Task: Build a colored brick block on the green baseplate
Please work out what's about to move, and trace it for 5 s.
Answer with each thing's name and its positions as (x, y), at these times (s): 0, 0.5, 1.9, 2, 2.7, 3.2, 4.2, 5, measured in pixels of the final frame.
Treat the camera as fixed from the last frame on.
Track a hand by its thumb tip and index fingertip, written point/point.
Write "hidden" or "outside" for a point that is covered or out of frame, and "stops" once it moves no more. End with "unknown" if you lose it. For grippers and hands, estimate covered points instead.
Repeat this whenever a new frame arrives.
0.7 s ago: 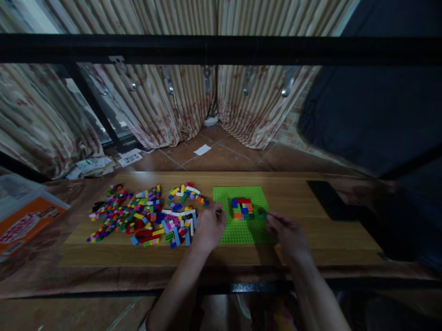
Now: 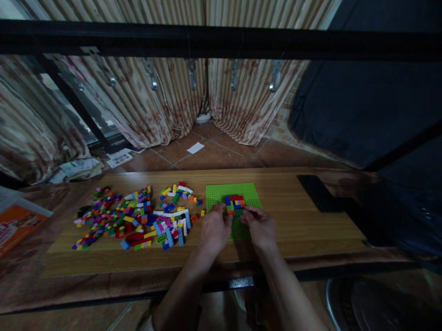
dark green brick: (238, 213) (240, 214) (243, 217) (231, 225) (193, 239) stops
left hand: (229, 215)/(227, 206) (229, 217)/(227, 206) (215, 208)/(219, 202) (203, 204)/(206, 199) (148, 198)/(150, 195) (125, 203)/(128, 199) (145, 200)/(145, 199) (110, 207)/(112, 204)
right hand: (243, 209)/(245, 209) (246, 209)/(246, 209) (243, 220)/(246, 218) (232, 229)/(234, 225) (191, 251)/(201, 247) (197, 226)/(193, 220) (204, 222)/(198, 215) (178, 226)/(174, 223)

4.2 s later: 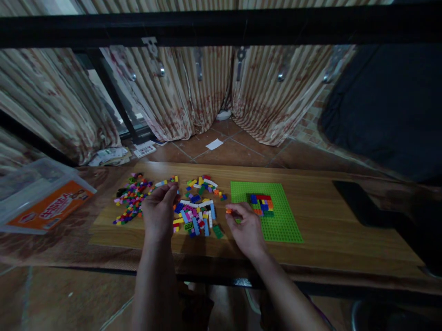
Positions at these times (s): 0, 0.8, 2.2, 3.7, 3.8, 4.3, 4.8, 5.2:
small pink brick: hidden hidden (204, 209) (267, 209) (275, 209) (273, 210) (272, 212) (266, 209)
left hand: (180, 186)/(178, 186) (151, 189)/(151, 186) (166, 188)/(163, 189) (261, 208)/(264, 206) (263, 210)/(267, 209) (266, 223)/(269, 216) (260, 218)/(263, 215) (248, 209)/(251, 204)
right hand: (231, 215)/(225, 208) (206, 215)/(201, 212) (204, 208)/(201, 210) (271, 210)/(266, 208) (279, 210)/(275, 210) (272, 213)/(270, 214) (274, 207)/(272, 209) (271, 208)/(271, 210)

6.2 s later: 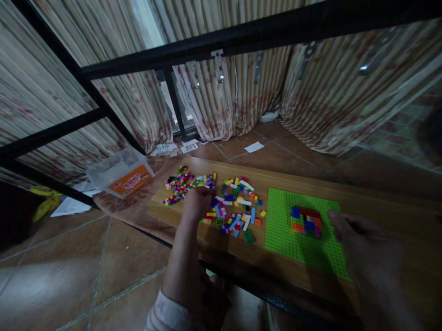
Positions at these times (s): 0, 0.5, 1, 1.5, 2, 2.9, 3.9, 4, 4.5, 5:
left hand: (209, 196)/(213, 195) (223, 204)/(224, 200) (244, 198)/(242, 196) (288, 208)/(285, 215) (293, 210)/(287, 218) (295, 216)/(291, 217) stops
right hand: (329, 212)/(333, 218) (317, 209)/(318, 212) (302, 211)/(300, 210) (289, 220)/(285, 209) (289, 223)/(287, 213) (285, 222)/(280, 211) stops

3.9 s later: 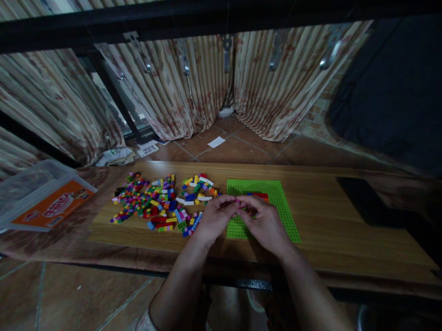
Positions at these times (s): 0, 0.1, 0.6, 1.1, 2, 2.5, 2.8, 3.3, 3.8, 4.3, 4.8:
small pink brick: (238, 204) (238, 204) (238, 204) (238, 204) (237, 205) (255, 196) (285, 201) (271, 208) stops
left hand: (244, 204)/(243, 204) (245, 204)/(243, 204) (245, 204)/(243, 203) (245, 204)/(243, 204) (246, 204)/(243, 203) (241, 203)/(242, 198) (240, 206)/(240, 202) (250, 214)/(250, 209) (249, 214)/(250, 210) stops
right hand: (241, 211)/(234, 201) (240, 211)/(234, 202) (241, 211)/(234, 201) (241, 211)/(234, 201) (241, 212)/(233, 200) (255, 201)/(254, 193) (282, 205)/(283, 200) (269, 211)/(270, 209) (269, 207)/(270, 215) (268, 206)/(269, 214) (270, 204)/(275, 215)

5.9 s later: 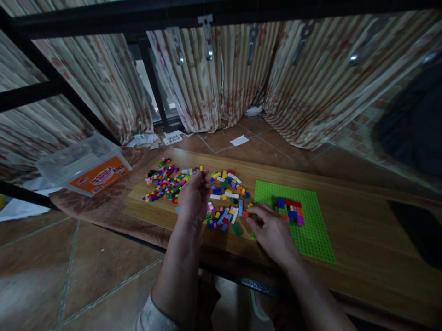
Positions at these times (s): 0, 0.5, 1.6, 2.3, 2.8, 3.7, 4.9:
small orange brick: (245, 214) (247, 214) (262, 219) hidden hidden (245, 221) (245, 221)
left hand: (204, 172)/(207, 172) (211, 175)/(213, 173) (219, 177)/(219, 175) (198, 174)/(200, 172) (185, 174)/(187, 173) (164, 175)/(165, 173) (195, 194)/(196, 191)
right hand: (249, 218)/(244, 214) (249, 217)/(242, 215) (266, 222)/(261, 221) (231, 227)/(227, 222) (215, 224)/(208, 223) (210, 216)/(206, 213) (223, 211)/(218, 210)

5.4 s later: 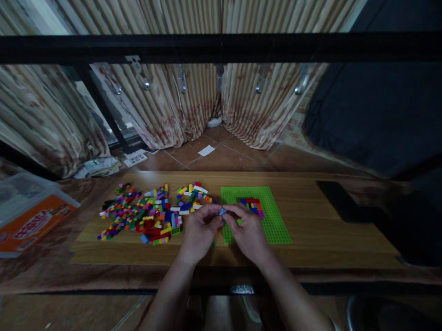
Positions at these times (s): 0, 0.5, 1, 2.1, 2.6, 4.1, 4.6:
small light blue brick: (222, 211) (253, 216) (266, 213) (255, 216) (255, 216) hidden (254, 217)
left hand: (225, 218)/(225, 211) (257, 226)/(256, 215) (237, 217)/(241, 211) (242, 222)/(246, 214) (252, 230)/(259, 219) (197, 196)/(199, 192) (199, 196)/(199, 194)
right hand: (226, 215)/(220, 210) (259, 217)/(254, 219) (268, 215)/(263, 212) (261, 217)/(257, 217) (261, 217)/(257, 216) (234, 218)/(227, 218) (219, 215)/(213, 220)

